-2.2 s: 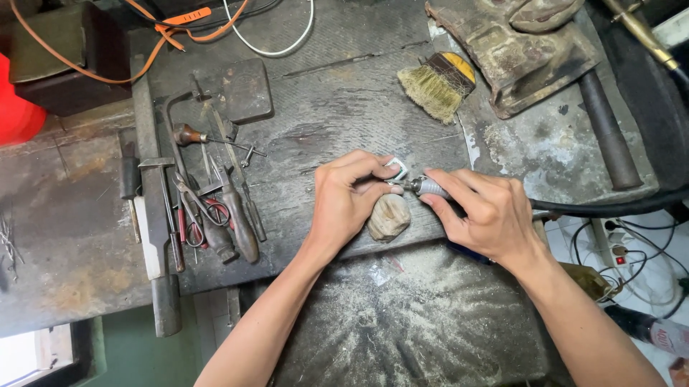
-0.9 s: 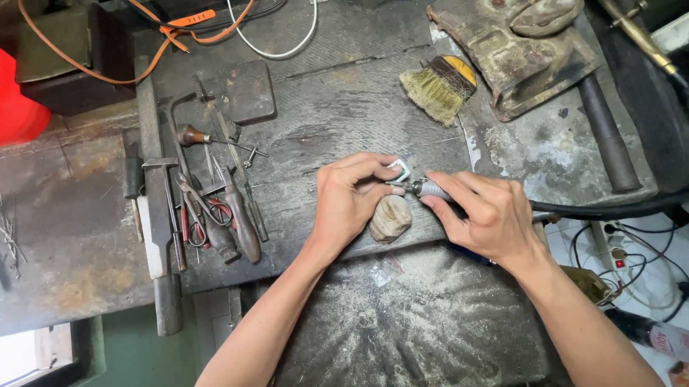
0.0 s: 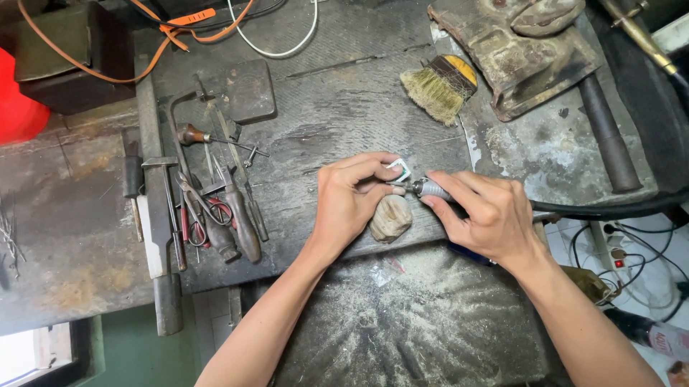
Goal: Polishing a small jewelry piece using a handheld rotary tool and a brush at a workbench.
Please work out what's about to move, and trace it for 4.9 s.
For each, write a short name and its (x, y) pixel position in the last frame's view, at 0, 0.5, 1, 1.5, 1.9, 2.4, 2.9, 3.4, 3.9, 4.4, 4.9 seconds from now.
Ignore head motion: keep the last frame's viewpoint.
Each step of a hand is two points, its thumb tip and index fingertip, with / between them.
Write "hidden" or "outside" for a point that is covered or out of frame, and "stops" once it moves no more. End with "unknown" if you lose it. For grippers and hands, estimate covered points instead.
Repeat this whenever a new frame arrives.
left hand: (402, 185)/(399, 177) (402, 186)/(399, 178) (400, 186)/(398, 176) (398, 183)/(399, 162) (401, 184)/(402, 159) (402, 188)/(405, 166) stops

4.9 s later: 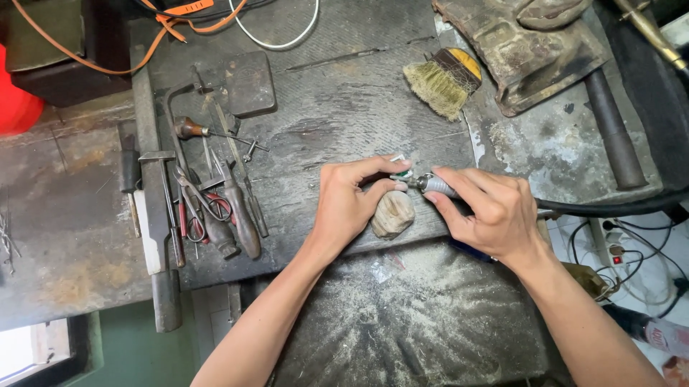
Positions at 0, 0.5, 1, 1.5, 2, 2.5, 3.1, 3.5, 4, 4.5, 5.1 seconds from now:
left hand: (402, 181)/(407, 167) (404, 183)/(408, 168) (404, 183)/(407, 168) (403, 182)/(408, 169) (404, 182)/(407, 169) (404, 181)/(406, 169) (403, 182)/(406, 169) (404, 182)/(406, 169) (405, 181)/(406, 169) (405, 179)/(403, 149) (402, 175)/(399, 152)

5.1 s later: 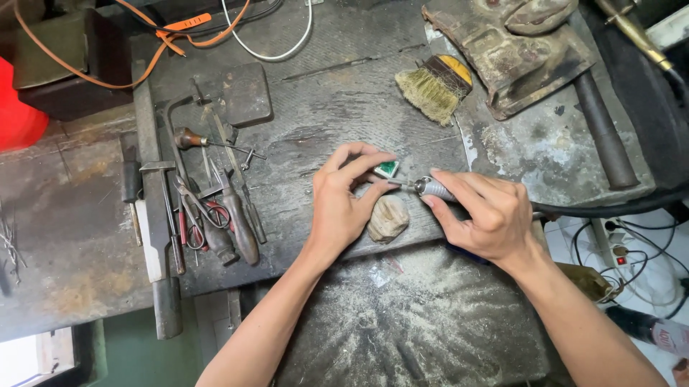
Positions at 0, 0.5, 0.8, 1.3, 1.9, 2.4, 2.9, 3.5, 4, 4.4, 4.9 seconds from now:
silver ring with green stone: (386, 168) (397, 174) (397, 175) (398, 174) (398, 174) (399, 173) (399, 173) (400, 173) (399, 173) (396, 172) (392, 175)
left hand: (395, 179)/(391, 158) (402, 187)/(403, 167) (402, 186)/(402, 172) (402, 186)/(402, 175) (402, 186)/(402, 174) (400, 186)/(402, 173) (401, 186)/(402, 174) (401, 187)/(403, 174) (403, 186)/(403, 174) (399, 181)/(404, 157) (401, 185)/(403, 168)

